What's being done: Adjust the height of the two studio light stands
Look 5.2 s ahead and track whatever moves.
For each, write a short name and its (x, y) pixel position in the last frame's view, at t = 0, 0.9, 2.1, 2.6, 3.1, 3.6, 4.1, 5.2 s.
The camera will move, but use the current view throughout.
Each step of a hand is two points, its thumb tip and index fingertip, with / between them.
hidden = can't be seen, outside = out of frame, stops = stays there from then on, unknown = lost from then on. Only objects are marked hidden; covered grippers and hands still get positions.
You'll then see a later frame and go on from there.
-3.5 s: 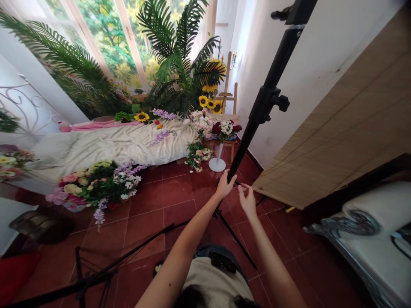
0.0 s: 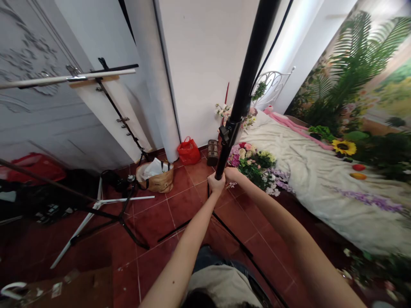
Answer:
black light stand with dome reflector lamp: (229, 135) (229, 134) (231, 133) (233, 134) (231, 137) (224, 167) (224, 171) (221, 172)
left hand: (224, 173)/(223, 178) (224, 172)/(224, 177) (224, 172)/(224, 178) (224, 172)/(224, 177) (226, 182)/(222, 180) stops
right hand: (222, 176)/(222, 175) (223, 178)/(221, 173) (230, 201)/(226, 194) (219, 141)/(231, 125) (218, 143)/(228, 130) (216, 173)/(218, 166) (216, 179)/(220, 173) (227, 174)/(223, 174)

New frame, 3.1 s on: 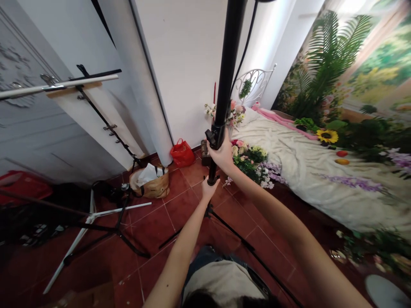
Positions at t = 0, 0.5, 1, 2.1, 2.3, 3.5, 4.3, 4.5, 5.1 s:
black light stand with dome reflector lamp: (217, 137) (214, 165) (213, 169) (213, 172) (213, 171) (212, 172) (217, 174) (275, 256) (275, 256)
left hand: (220, 181)/(216, 180) (219, 183)/(216, 181) (218, 180)/(216, 179) (219, 182)/(217, 179) (219, 183)/(217, 180) (218, 184)/(216, 181) (235, 210)/(227, 205) unknown
right hand: (206, 143)/(215, 130) (209, 173)/(210, 167) (209, 179)/(213, 173) (220, 173)/(216, 173) (218, 170)/(216, 170) (218, 176)/(218, 178) outside unknown

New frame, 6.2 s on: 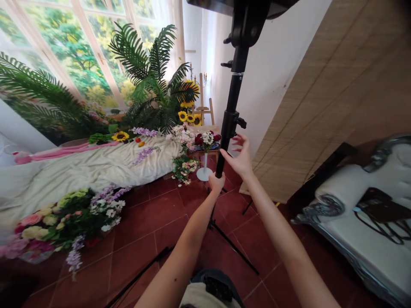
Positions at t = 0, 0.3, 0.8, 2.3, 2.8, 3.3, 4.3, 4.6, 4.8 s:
black light stand with black-and-red ZHEYU light: (230, 124) (230, 126) (222, 160) (219, 173) (220, 173) (221, 177) (198, 222) hidden hidden
left hand: (223, 173)/(222, 178) (224, 174)/(222, 179) (226, 186)/(219, 180) (223, 182)/(221, 182) (225, 182)/(222, 182) (215, 196)/(213, 190) unknown
right hand: (224, 151)/(235, 136) (217, 135)/(222, 133) (213, 167)/(216, 166) (227, 189)/(226, 189) unknown

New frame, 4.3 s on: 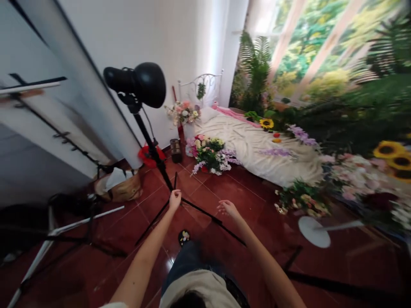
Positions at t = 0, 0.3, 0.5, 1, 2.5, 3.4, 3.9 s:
black light stand with dome reflector lamp: (159, 163) (159, 163) (159, 159) (161, 160) (160, 161) (153, 145) (147, 124)
right hand: (222, 203)/(221, 203) (191, 184)/(191, 186) (177, 173)/(176, 176) (160, 159)/(159, 162) unknown

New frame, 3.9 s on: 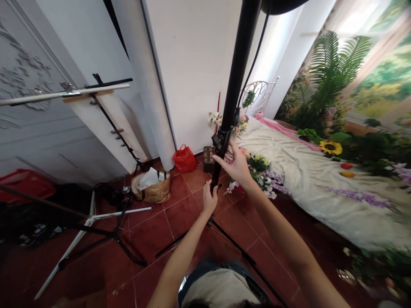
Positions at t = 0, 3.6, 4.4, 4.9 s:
left hand: (215, 188)/(212, 181) outside unknown
right hand: (215, 159)/(222, 141) outside unknown

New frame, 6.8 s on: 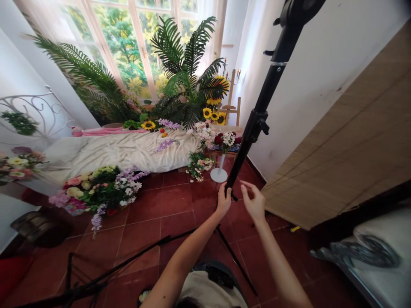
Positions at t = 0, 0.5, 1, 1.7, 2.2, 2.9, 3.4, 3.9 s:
black light stand with black-and-red ZHEYU light: (256, 125) (255, 127) (256, 126) (256, 127) (254, 125) (231, 183) hidden hidden
left hand: (230, 189)/(229, 183) (231, 189)/(231, 185) (231, 189)/(230, 185) (229, 193)/(229, 186) (180, 249)/(179, 252) outside/(115, 307) outside outside
right hand: (244, 187)/(243, 182) (239, 197)/(240, 195) (238, 202)/(239, 198) (237, 199)/(237, 201) (238, 197)/(233, 203) (208, 205)/(203, 215) (34, 281)/(57, 287) outside

